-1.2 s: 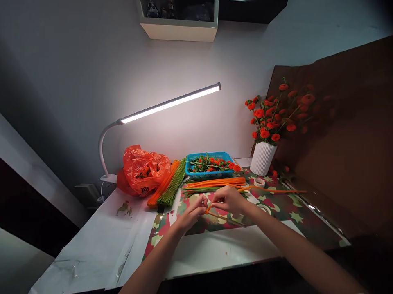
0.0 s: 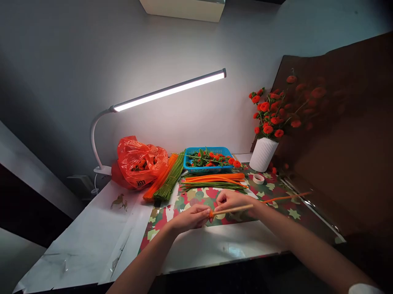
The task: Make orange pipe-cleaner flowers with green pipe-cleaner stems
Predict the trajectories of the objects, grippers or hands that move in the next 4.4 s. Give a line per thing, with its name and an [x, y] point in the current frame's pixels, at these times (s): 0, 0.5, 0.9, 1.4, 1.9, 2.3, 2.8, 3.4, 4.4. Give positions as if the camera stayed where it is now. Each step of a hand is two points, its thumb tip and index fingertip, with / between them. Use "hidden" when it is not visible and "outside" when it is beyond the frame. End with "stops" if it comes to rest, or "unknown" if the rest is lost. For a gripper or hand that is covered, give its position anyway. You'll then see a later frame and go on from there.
thin wooden stick: [228, 211] [216, 187] [229, 208] [219, 191] [216, 192] [227, 213] [226, 206] [219, 198] [218, 199]
orange pipe cleaner: [265, 201] [263, 194] [271, 206] [245, 193] [245, 194] [263, 197] [253, 199] [261, 204] [246, 184]
left hand: [212, 211]/[210, 224] [204, 194]/[202, 205] [211, 207]/[211, 219] [206, 198]/[208, 209] [207, 197]/[206, 206] [214, 212]/[211, 224] [212, 208]/[210, 220] [207, 201]/[206, 212] [212, 204]/[210, 212]
right hand: [214, 213]/[227, 210] [210, 203]/[213, 208] [215, 205]/[226, 210] [213, 201]/[217, 209] [214, 201]/[218, 208] [221, 205]/[225, 209] [224, 209]/[223, 214] [223, 202]/[222, 206] [228, 197]/[231, 201]

